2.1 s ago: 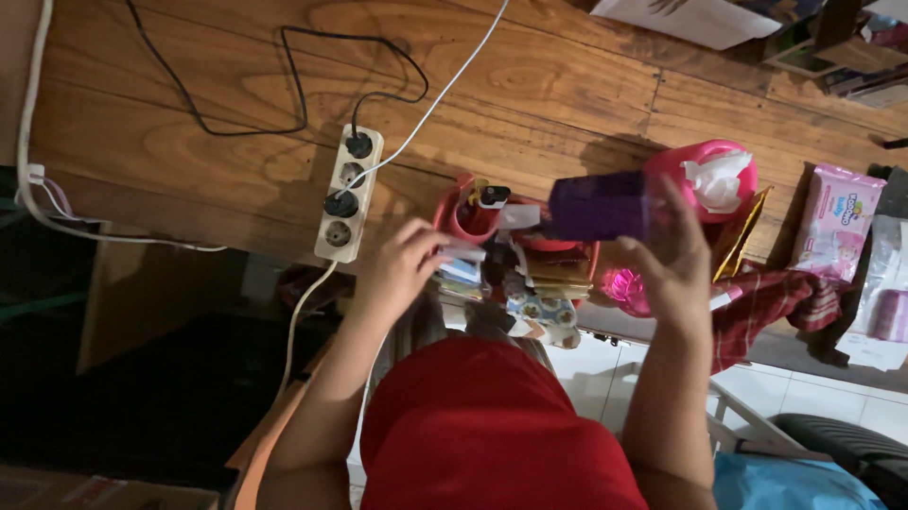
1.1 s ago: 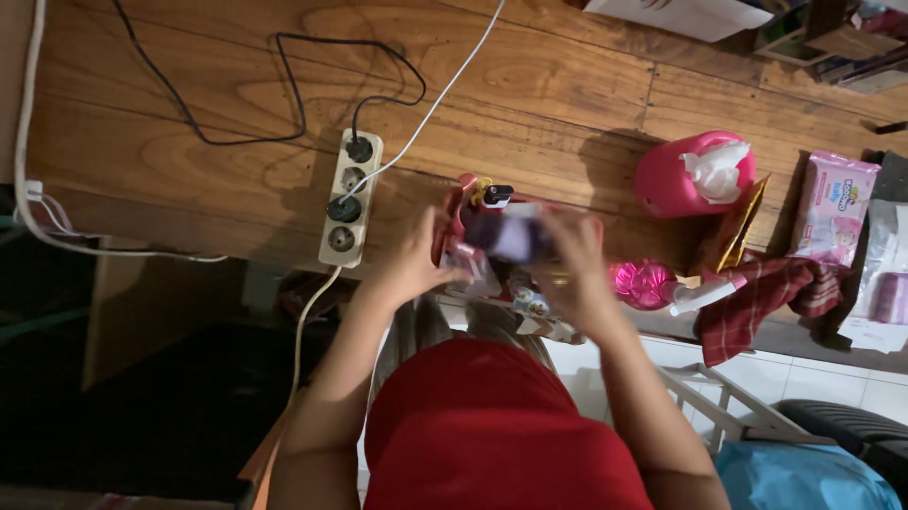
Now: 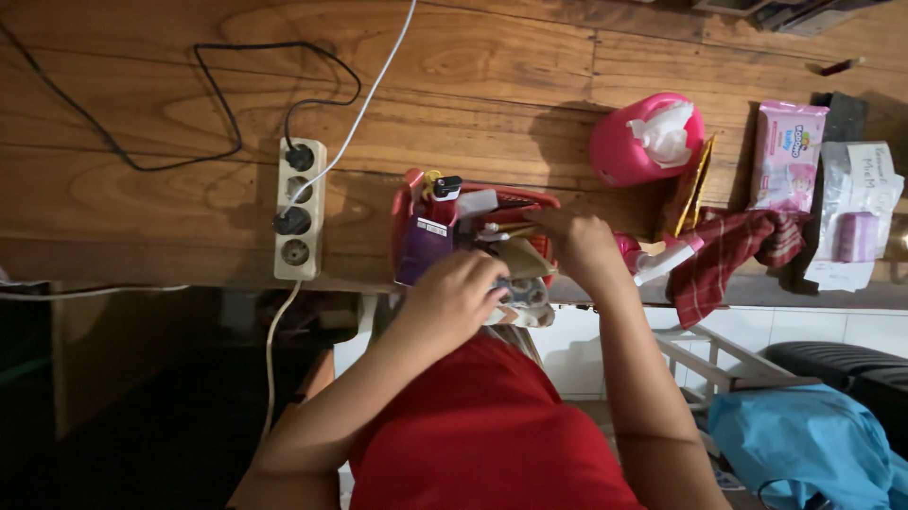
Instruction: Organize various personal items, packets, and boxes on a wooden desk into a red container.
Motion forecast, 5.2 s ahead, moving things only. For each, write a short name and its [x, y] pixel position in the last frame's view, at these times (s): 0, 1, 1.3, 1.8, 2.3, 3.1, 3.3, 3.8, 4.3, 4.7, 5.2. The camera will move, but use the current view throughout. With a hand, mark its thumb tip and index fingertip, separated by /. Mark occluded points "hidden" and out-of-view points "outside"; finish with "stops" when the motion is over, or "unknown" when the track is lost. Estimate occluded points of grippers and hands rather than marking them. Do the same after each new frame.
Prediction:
purple box: [424, 251] [433, 248] [418, 249] [441, 251] [430, 255] [385, 253] [362, 238] [432, 138] [443, 110] [423, 124] [423, 124]
clear plastic case: hidden [448, 281] [448, 281] [448, 281] [448, 281] [445, 266] [503, 218] [496, 136] [503, 153] stops
left hand: [505, 295]/[496, 276] [434, 234]/[425, 213] [432, 292]/[390, 216] [466, 295]/[421, 205] [438, 320]/[427, 232] [387, 283]/[374, 227] [368, 270]/[348, 216] [436, 180]/[426, 117] [419, 123]/[446, 99] [375, 196]/[369, 160] [417, 292]/[417, 260]
right hand: [551, 235]/[532, 217] [545, 233]/[543, 234] [547, 236]/[552, 215] [574, 269]/[580, 257] [566, 283]/[563, 261] [485, 278]/[485, 271] [534, 226]/[545, 219] [502, 159]/[506, 151] [454, 270]/[446, 259] [444, 249]/[443, 243] [444, 250]/[447, 241]

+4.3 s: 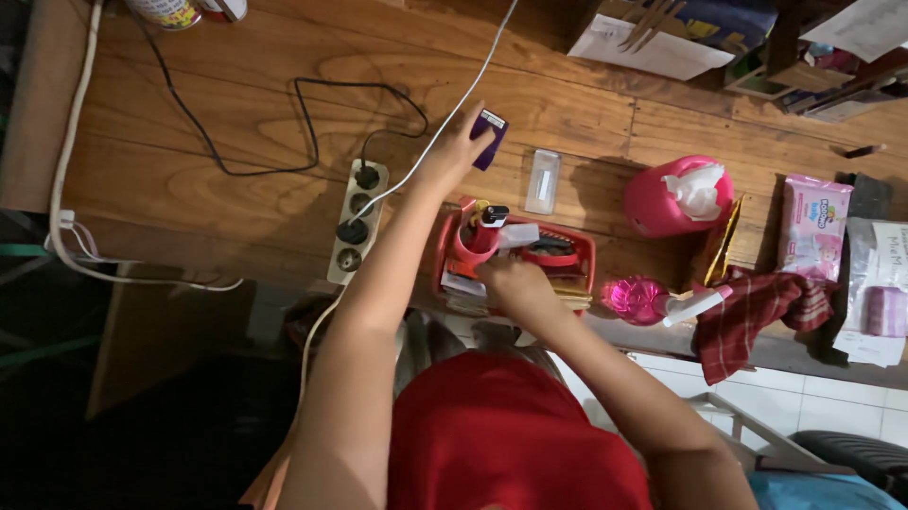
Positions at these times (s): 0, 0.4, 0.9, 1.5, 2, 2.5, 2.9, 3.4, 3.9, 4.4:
purple box: [487, 139] [468, 147] stops
orange card: [461, 268] hidden hidden hidden [504, 236] [513, 249] [528, 265] [591, 187] [541, 288] [450, 434]
left hand: [463, 150]/[490, 129] [424, 212]/[425, 179] [451, 306]/[454, 275] [449, 300]/[452, 281] [451, 303]/[455, 273] [499, 259]/[487, 215] [498, 258]/[505, 249] [428, 251]/[430, 231] [432, 258]/[439, 252] [444, 385]/[446, 399]
right hand: [488, 288]/[481, 276] [479, 268]/[478, 261] [479, 268]/[482, 260] [480, 274]/[488, 275] [539, 243]/[534, 238] [551, 252]/[548, 236] [545, 269]/[544, 243] [607, 179]/[617, 171] [572, 287]/[575, 275] [480, 424]/[460, 404]

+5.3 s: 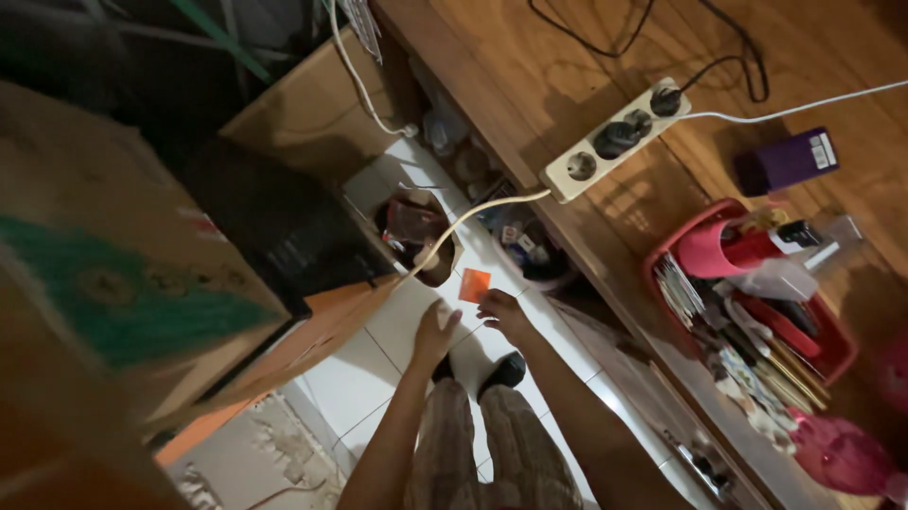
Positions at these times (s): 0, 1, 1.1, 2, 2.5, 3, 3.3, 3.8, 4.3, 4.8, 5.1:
stack of assorted cards: [678, 290] [678, 290] [678, 290] [678, 290] [662, 269] [696, 290] [779, 323] [791, 320] [836, 364] [852, 398] [837, 393]
left hand: [455, 312]/[442, 305] [445, 192]/[447, 197] [451, 185]/[452, 187] [496, 286]/[492, 252] [631, 285]/[639, 243] [713, 234]/[719, 204] [814, 290]/[809, 251] [823, 384]/[828, 359] outside outside outside
right hand: [483, 300]/[482, 299] [506, 279]/[506, 268] [508, 278]/[508, 267] [560, 326]/[546, 305] [677, 317]/[730, 278] [731, 313]/[756, 290] [895, 391]/[885, 347] [895, 393]/outside outside outside outside

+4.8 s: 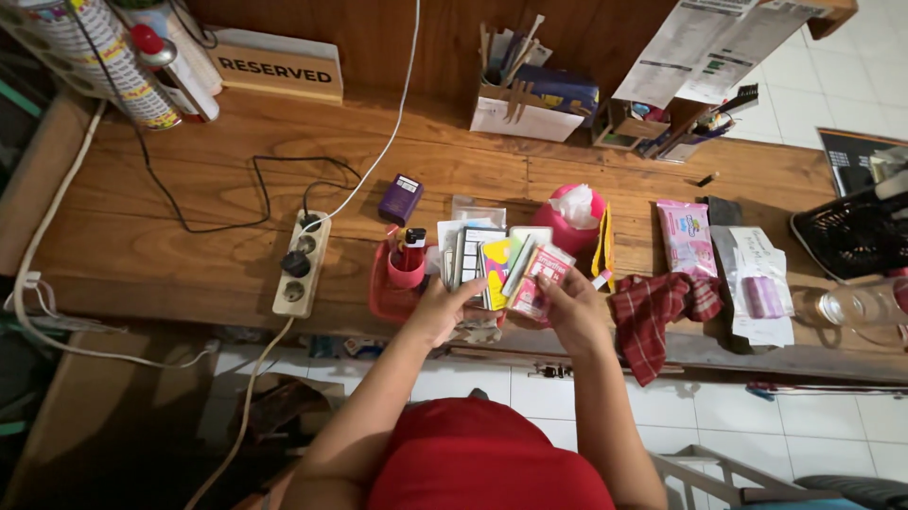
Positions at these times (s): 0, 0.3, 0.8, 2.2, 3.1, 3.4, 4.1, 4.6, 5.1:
white card with blue picture: hidden hidden hidden [453, 235] [470, 250] [462, 249] [402, 270] [465, 289] [448, 270]
left hand: [485, 282]/[486, 259] [491, 281]/[494, 265] [493, 292]/[493, 271] [476, 282]/[476, 266] [473, 273]/[485, 271] [461, 273]/[474, 266] [397, 272]/[419, 277] [447, 286]/[459, 272] [429, 275]/[425, 280]
right hand: [544, 279]/[543, 266] [540, 285]/[539, 273] [538, 287]/[532, 277] [536, 291]/[526, 281] [525, 292]/[517, 277] [531, 289]/[522, 270] [538, 285]/[527, 262] [515, 288]/[508, 278] [512, 291]/[504, 277]

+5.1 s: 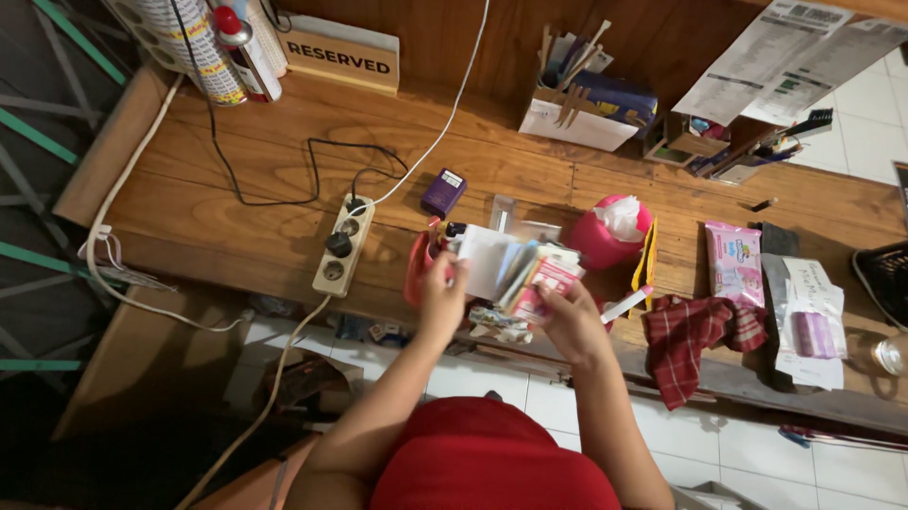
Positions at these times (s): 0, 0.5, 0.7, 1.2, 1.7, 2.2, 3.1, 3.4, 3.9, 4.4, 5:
stack of assorted cards: [536, 276] [550, 280] [544, 278] [537, 271] [455, 273] [451, 268] [718, 385] [731, 387] [669, 356] [670, 346] [662, 341]
white card with blue picture: [484, 261] [531, 270] [522, 265] [512, 256] hidden hidden hidden hidden hidden hidden hidden
small white and silver packet: hidden [416, 255] [395, 267] [401, 278] [386, 280] stops
pink spray bottle: [613, 312] [613, 312] [613, 312] [613, 312] [613, 312] [613, 312] [627, 310] [623, 303] [591, 215] [615, 242] [615, 242]
left hand: [465, 264]/[460, 269] [404, 264]/[396, 252] [384, 274]/[364, 245] [393, 288]/[388, 263] [436, 280]/[426, 238] [448, 296]/[465, 275] [634, 319]/[608, 279] [618, 290]/[603, 284] [590, 214]/[576, 213] [661, 360]/[663, 347] [649, 363]/[656, 340]
right hand: [547, 288]/[539, 273] [565, 288]/[556, 272] [563, 282]/[555, 276] [546, 276]/[549, 258] [464, 284]/[473, 255] [519, 272]/[525, 256] [743, 390]/[727, 377] [751, 391]/[740, 379] [687, 356]/[676, 349] [688, 341]/[695, 331] [688, 359]/[713, 342]

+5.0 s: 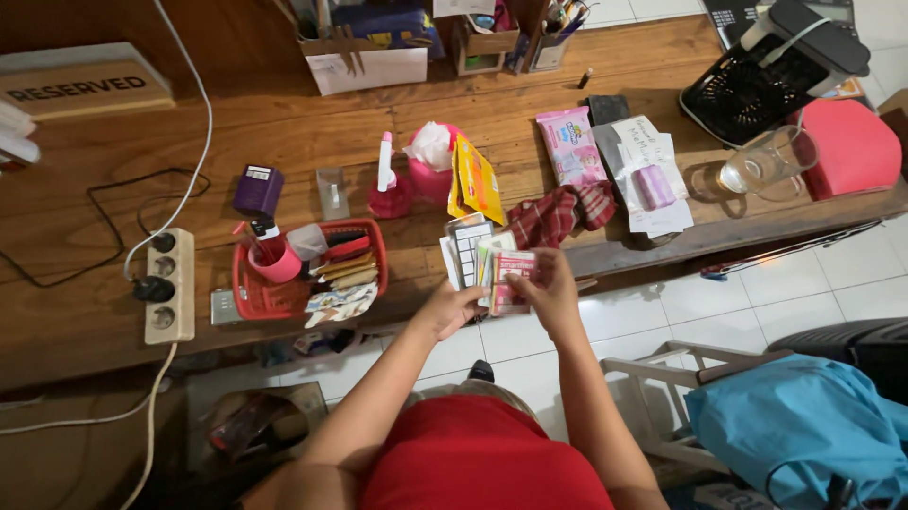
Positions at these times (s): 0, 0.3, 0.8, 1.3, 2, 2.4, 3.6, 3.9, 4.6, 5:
stack of assorted cards: [491, 266] [482, 265] [485, 262] [485, 263] [493, 269] [496, 270] [468, 268] [467, 271] [467, 279] [465, 279]
left hand: [488, 291]/[492, 267] [483, 286]/[483, 255] [474, 276]/[477, 259] [473, 277]/[475, 261] [473, 278]/[481, 272] [474, 279]/[482, 269] [457, 282]/[444, 255] [464, 282]/[438, 244] [463, 283]/[456, 265] [462, 284]/[458, 266]
right hand: [512, 275]/[531, 250] [548, 265]/[546, 252] [516, 271]/[516, 262] [514, 275]/[514, 263] [523, 278]/[517, 265] [530, 276]/[521, 259] [466, 279]/[475, 249] [466, 287]/[486, 240] [491, 287]/[494, 242] [476, 293]/[476, 260]

